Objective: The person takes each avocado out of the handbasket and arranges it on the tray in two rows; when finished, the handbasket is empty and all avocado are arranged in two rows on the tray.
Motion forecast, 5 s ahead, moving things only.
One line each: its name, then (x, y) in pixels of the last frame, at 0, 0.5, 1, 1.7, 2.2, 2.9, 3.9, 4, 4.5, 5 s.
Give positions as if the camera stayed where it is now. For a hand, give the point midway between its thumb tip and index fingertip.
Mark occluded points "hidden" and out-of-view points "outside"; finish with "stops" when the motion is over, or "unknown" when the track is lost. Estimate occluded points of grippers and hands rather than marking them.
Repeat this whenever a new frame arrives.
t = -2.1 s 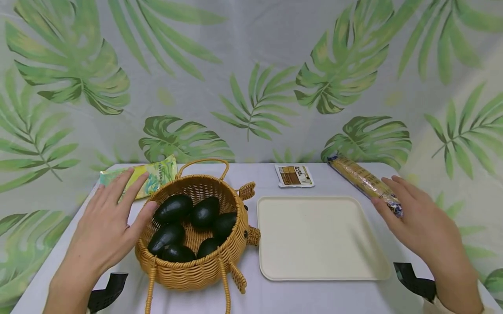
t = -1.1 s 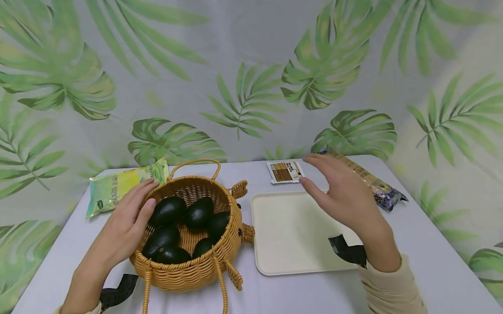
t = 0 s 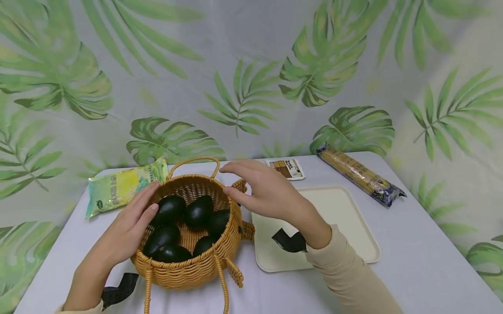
dark green avocado: (173, 255) (173, 255) (173, 255) (173, 255) (168, 255) (172, 254) (173, 252) (173, 251) (170, 247) (170, 243)
right hand: (227, 181) (203, 196) (179, 221) (169, 250) (176, 253) (177, 254) (177, 250) (176, 249) (172, 241) (174, 231)

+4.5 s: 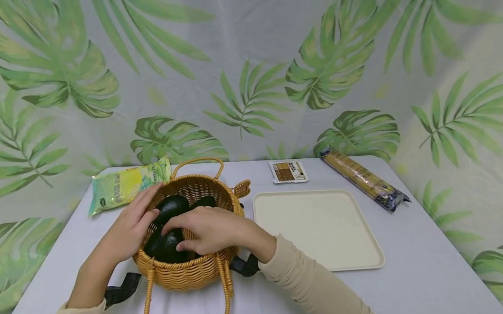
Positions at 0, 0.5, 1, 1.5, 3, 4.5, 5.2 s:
right hand: (174, 241) (176, 231) (178, 227) (182, 246) (180, 231) (184, 253) (174, 242)

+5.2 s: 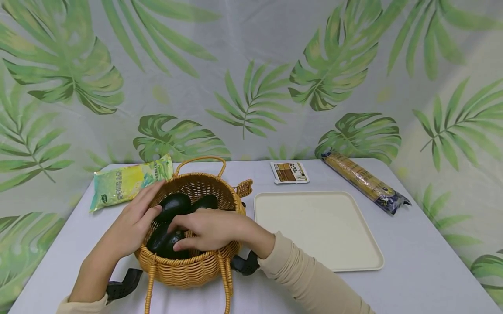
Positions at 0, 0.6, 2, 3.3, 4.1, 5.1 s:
dark green avocado: (174, 246) (178, 244) (178, 238) (192, 229) (192, 228) (196, 227)
right hand: (176, 239) (170, 227) (172, 238) (189, 227) (191, 226) (197, 224)

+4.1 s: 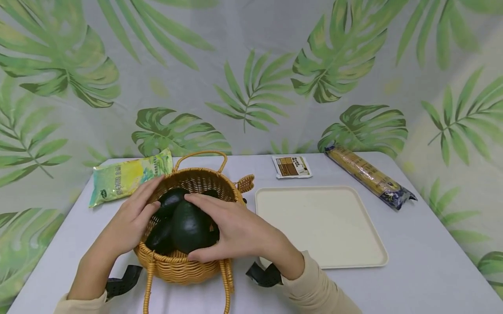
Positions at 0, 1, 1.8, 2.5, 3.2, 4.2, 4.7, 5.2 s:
dark green avocado: (191, 227) (195, 225) (198, 223) (207, 219) (223, 211) (242, 205) (252, 201) (258, 197)
right hand: (190, 224) (196, 223) (200, 222) (210, 218) (229, 210) (246, 203) (255, 199) (261, 195)

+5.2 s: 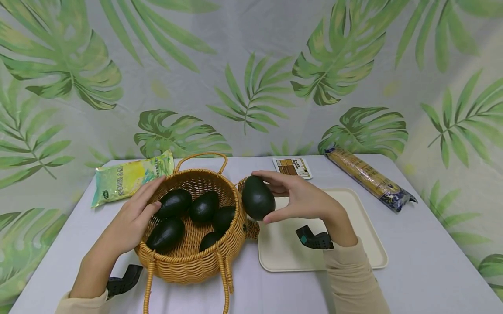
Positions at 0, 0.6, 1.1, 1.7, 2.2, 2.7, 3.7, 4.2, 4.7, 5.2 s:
dark green avocado: (258, 198) (265, 196) (271, 198) (273, 201) stops
right hand: (261, 196) (269, 193) (275, 194) (277, 198) (277, 198) (277, 196) (279, 193) (279, 188) (277, 174) (269, 171)

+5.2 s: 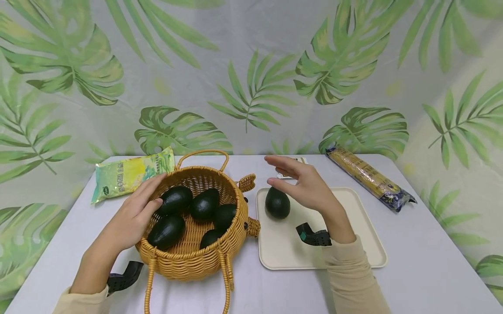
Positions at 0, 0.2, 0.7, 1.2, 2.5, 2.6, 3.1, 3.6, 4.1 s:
right hand: (271, 170) (265, 170) (247, 171) (229, 176) (195, 186) (192, 185) (189, 194) (183, 210) (195, 237)

